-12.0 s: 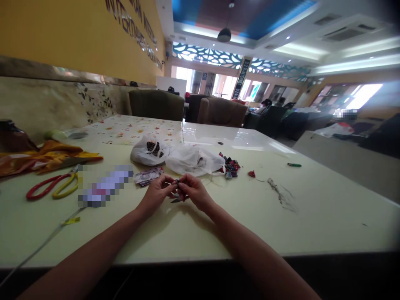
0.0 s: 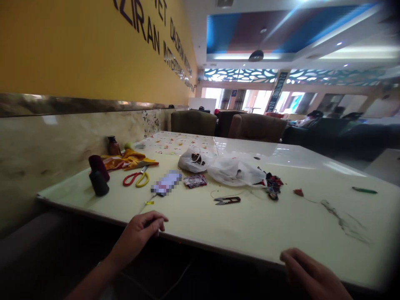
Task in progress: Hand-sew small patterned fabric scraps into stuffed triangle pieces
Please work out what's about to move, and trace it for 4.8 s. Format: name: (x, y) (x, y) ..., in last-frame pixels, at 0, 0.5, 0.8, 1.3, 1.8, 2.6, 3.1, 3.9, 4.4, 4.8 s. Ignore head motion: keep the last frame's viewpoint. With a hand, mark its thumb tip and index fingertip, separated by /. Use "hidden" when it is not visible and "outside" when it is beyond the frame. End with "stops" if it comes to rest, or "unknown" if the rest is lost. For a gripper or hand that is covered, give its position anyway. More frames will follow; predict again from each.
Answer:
needle with thread: (216, 193) (216, 193) (216, 193) (235, 193) (236, 193) (237, 181) (249, 179) (262, 201) (272, 190) (272, 190)
left hand: (165, 219)/(168, 223) (190, 183)/(190, 181) (194, 183)/(194, 184) (212, 183)/(211, 183) (214, 183)/(213, 185) (202, 167)/(198, 168) (204, 168)/(199, 169) (212, 174)/(210, 176) (205, 169)/(201, 170) (207, 170)/(201, 171)

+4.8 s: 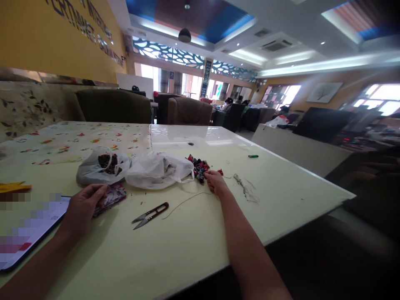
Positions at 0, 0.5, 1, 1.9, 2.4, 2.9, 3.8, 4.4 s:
small stuffed fabric triangle: hidden (201, 180) (189, 174) hidden hidden hidden hidden hidden
needle with thread: (189, 198) (189, 198) (189, 198) (189, 198) (179, 208) (174, 211) (165, 218) (152, 228)
patterned fabric scrap: (112, 197) (112, 197) (112, 197) (112, 197) (112, 197) (113, 196) (139, 217) (173, 186)
left hand: (110, 187)/(107, 188) (114, 189)/(110, 189) (127, 194)/(126, 193) (113, 189)/(113, 184) (109, 199)/(108, 198) (110, 200)/(110, 200) (143, 205)/(141, 208) (119, 202)/(121, 202)

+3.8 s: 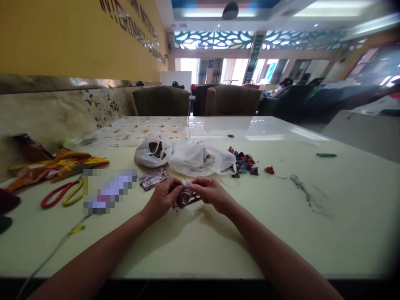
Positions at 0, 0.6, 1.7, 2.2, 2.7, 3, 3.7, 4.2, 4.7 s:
needle with thread: (219, 199) (215, 202) (225, 208) (210, 202) (221, 199) (217, 200) (209, 202) (203, 204) (203, 204)
patterned fabric scrap: (183, 197) (216, 174) (193, 200) (182, 189) (183, 188) (188, 185) (189, 186) (189, 189) (188, 189)
left hand: (185, 187)/(183, 189) (164, 182)/(165, 182) (198, 185)/(191, 187) (186, 176)/(180, 177) (184, 179)/(181, 181) (187, 181)/(185, 184) (190, 185)/(187, 188) (188, 185)/(184, 185) (188, 184)/(185, 185)
right hand: (189, 184)/(189, 189) (220, 165)/(225, 173) (197, 184)/(206, 190) (195, 182)/(198, 183) (188, 192)/(186, 196) (191, 182)/(193, 191) (191, 183)/(194, 185) (190, 184)/(195, 188) (189, 186)/(193, 191)

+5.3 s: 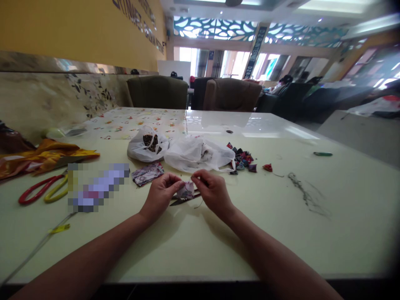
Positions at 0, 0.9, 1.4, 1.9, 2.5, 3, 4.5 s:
needle with thread: (199, 204) (210, 195) (198, 204) stops
patterned fabric scrap: (186, 190) (178, 183) (181, 185) (179, 186) (182, 183) (182, 186) (180, 183)
left hand: (185, 182)/(181, 183) (177, 175)/(175, 178) (181, 178)/(178, 179) (179, 177)/(175, 179) (180, 179)/(180, 172) (181, 180)/(178, 182) (181, 179)/(180, 179)
right hand: (193, 179)/(192, 182) (192, 164)/(192, 167) (186, 179)/(190, 181) (184, 178)/(188, 183) (189, 179)/(190, 181) (188, 181)/(189, 183) (185, 183)/(189, 186)

